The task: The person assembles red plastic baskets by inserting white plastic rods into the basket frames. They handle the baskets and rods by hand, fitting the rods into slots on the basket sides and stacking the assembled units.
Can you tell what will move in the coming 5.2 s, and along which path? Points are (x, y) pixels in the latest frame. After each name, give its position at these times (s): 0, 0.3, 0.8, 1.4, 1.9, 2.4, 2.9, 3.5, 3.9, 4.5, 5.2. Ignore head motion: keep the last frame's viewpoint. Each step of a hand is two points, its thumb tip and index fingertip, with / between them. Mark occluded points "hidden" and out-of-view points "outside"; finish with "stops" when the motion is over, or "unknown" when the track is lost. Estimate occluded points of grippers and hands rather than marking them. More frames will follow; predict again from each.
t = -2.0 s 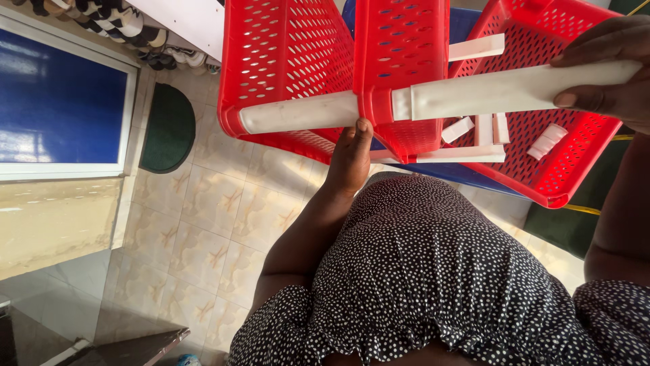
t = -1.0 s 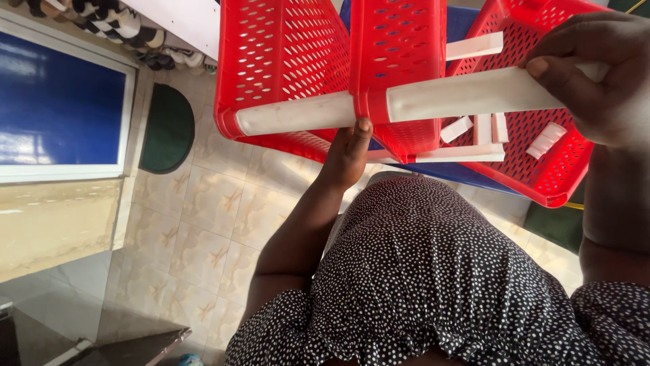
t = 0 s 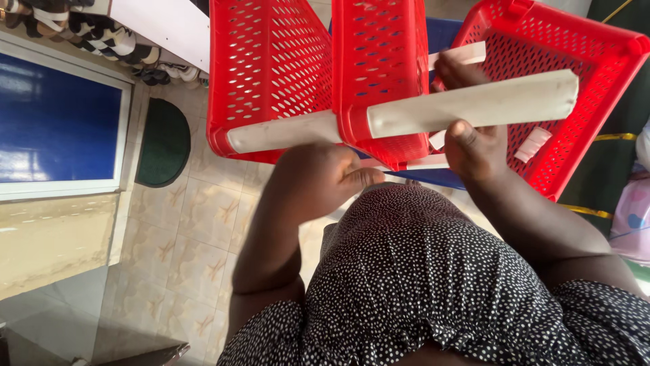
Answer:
two-tier red basket rack: (323, 83) (332, 87) (314, 77) (286, 70) (312, 75) (311, 77) (314, 89) (318, 94) stops
long white plastic rod: (472, 106) (474, 112) (454, 145) (462, 116) (457, 148) (436, 168) (428, 179) (422, 180) stops
long white plastic rod: (457, 144) (457, 144) (457, 144) (457, 144) (457, 144) (495, 108) (534, 79) (472, 89) (471, 96) (465, 95) (473, 78)
left hand: (380, 172)/(351, 165) (369, 17)/outside (327, 6)/outside (355, 68)/(332, 46) (368, 100)/(350, 79) (361, 98)/(345, 75) (358, 93)/(340, 71) (361, 100)/(345, 77) (362, 99)/(344, 78) stops
right hand: (458, 131)/(466, 70) (450, 128)/(437, 95) (434, 168)/(413, 125) (446, 126)/(444, 121) (451, 146)/(457, 138) (473, 137)/(489, 126) (534, 118)/(536, 95) (515, 81)/(526, 71) (523, 81)/(513, 74) (524, 77)/(518, 71) (524, 45)/(521, 42)

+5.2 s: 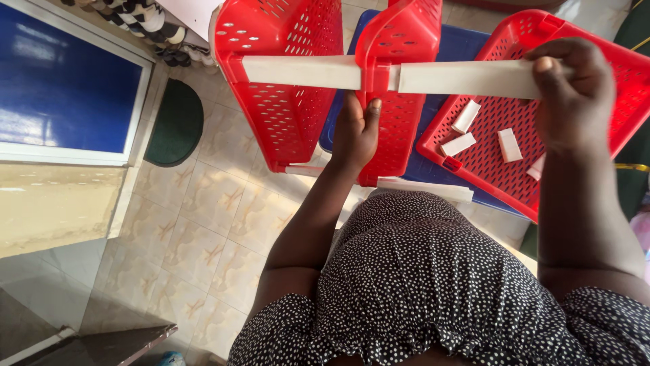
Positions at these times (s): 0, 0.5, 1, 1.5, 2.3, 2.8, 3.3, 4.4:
long white plastic rod: (475, 79) (486, 82) (485, 74) (494, 74) (549, 61) (476, 99) (473, 93) (457, 76)
left hand: (377, 100)/(363, 78) (379, 101)/(364, 75) (379, 103)/(364, 76) (384, 100)/(376, 80) (373, 91)/(367, 81) (369, 88)/(364, 75) (368, 89)/(365, 78) (386, 93)/(370, 80)
right hand: (541, 61)/(538, 58) outside/(555, 39) (600, 59)/(533, 59) (608, 65)/(545, 58) (593, 85)/(583, 87) (522, 130)/(544, 99) (514, 120)/(536, 105) (490, 98)/(509, 72)

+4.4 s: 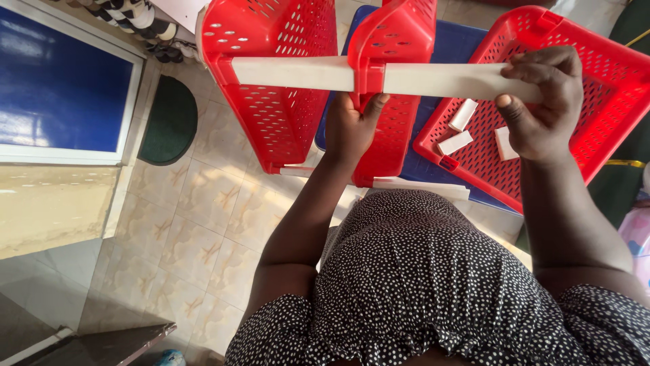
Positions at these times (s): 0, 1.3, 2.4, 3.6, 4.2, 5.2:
two-tier red basket rack: (327, 86) (321, 76) (268, 52) (370, 47) (392, 40) (334, 58)
long white plastic rod: (421, 187) (415, 188) (403, 167) hidden hidden (472, 50)
long white plastic rod: (462, 80) (461, 73) (446, 120) (446, 191) (421, 175) (475, 132)
left hand: (386, 95)/(370, 82) (371, 82)/(362, 74) (340, 105)/(330, 96) (377, 139)/(376, 130) (371, 128)/(352, 102) (397, 140)/(404, 129)
right hand: (492, 99)/(510, 73) (425, 189)/(427, 163) (443, 156)/(448, 140) (585, 74)/(535, 48) (498, 90)/(518, 59) (399, 129)/(420, 85)

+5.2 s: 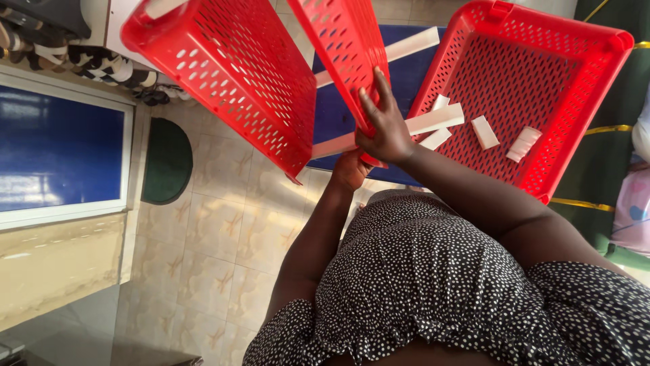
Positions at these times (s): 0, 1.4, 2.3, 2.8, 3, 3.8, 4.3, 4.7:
two-tier red basket rack: (284, 76) (268, 64) (271, 59) (273, 55) (267, 60) (307, 63) (317, 56) (317, 56)
long white plastic rod: (411, 45) (400, 66) (402, 66) (398, 66) (391, 65) (422, 42) hidden hidden
long white plastic rod: (432, 120) (389, 150) (392, 148) (390, 146) (386, 146) (385, 130) (412, 96) (412, 96)
single red plastic basket: (516, 97) (516, 97) (509, 98) (544, 100) (538, 103) (468, 107) (484, 104) (522, 134)
bunch of short white plastic connectors: (479, 132) (479, 132) (480, 125) (511, 118) (512, 115) (461, 122) (465, 130) (496, 148)
left hand: (365, 140)/(371, 129) (337, 125)/(335, 117) (338, 117)/(337, 110) (335, 112)/(333, 104) (335, 118)/(337, 115) (382, 150)/(376, 127) (375, 154)/(367, 146) (417, 155)/(416, 143)
right hand: (358, 131)/(360, 88) (496, 158)/(551, 168) (485, 159)/(480, 158) (513, 152)/(512, 152) (526, 155)/(525, 156) (504, 172)/(500, 167) (498, 196)/(496, 186) (507, 201)/(503, 191)

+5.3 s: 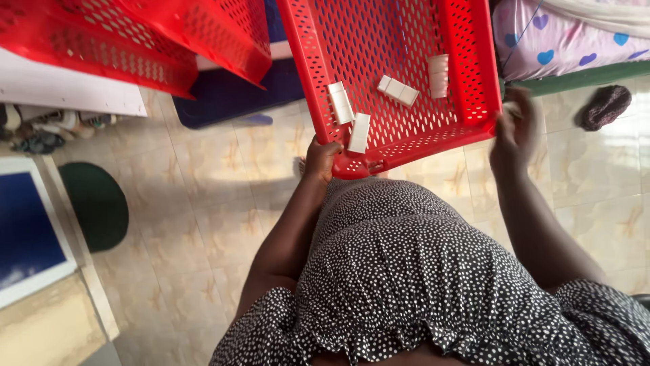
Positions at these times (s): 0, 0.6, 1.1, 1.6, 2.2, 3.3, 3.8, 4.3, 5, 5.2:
single red plastic basket: (391, 66) (401, 73) (402, 74) (416, 78) (420, 84) (424, 79) (423, 70) (369, 53) (342, 39) (335, 49)
bunch of short white plastic connectors: (388, 99) (383, 101) (370, 114) (364, 134) (364, 136) (361, 134) (367, 124) (348, 100) (382, 35) (390, 10)
left hand: (340, 144)/(337, 127) (338, 149)/(337, 131) (339, 147)/(339, 130) (342, 149)/(343, 131) (343, 154)/(344, 137) (345, 151)/(344, 134) (340, 148)/(338, 130) (305, 128)/(307, 109) (298, 133)/(297, 118) (303, 148)/(299, 134)
right hand: (494, 117)/(520, 92) (397, 115)/(403, 91) (380, 124)/(385, 100) (357, 145)/(370, 110) (361, 136)/(368, 110) (359, 128)/(343, 113) (367, 125)/(352, 97) (350, 93)/(342, 73) (386, 22)/(381, 5) outside

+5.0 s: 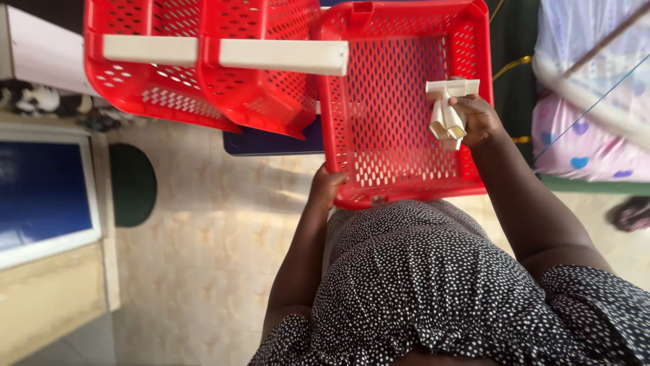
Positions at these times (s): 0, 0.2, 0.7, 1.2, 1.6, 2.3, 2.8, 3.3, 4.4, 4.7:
single red plastic basket: (406, 104) (397, 110) (404, 140) (366, 176) (313, 204) (303, 204) (299, 204) (292, 189) (309, 136) (329, 107)
bunch of short white plastic connectors: (449, 112) (461, 93) (456, 98) (408, 133) (371, 112) (336, 100) (330, 100) (328, 90) hidden hidden
left hand: (346, 176)/(347, 162) (347, 191)/(346, 176) (362, 219)/(358, 203) (339, 257)/(334, 240) (317, 284)/(307, 267) (330, 277)/(319, 265) (324, 277)/(313, 266) (307, 269)/(297, 254) (288, 208)/(288, 200) (266, 174)/(261, 167)
right hand: (454, 101)/(450, 84) (462, 80)/(453, 67) (455, 82)/(445, 66) (408, 118)/(404, 104) (370, 99)/(368, 93) (329, 89)/(338, 69) (320, 107)/(334, 73) (331, 125)/(326, 133) (394, 150)/(386, 136) (443, 115)/(440, 105)

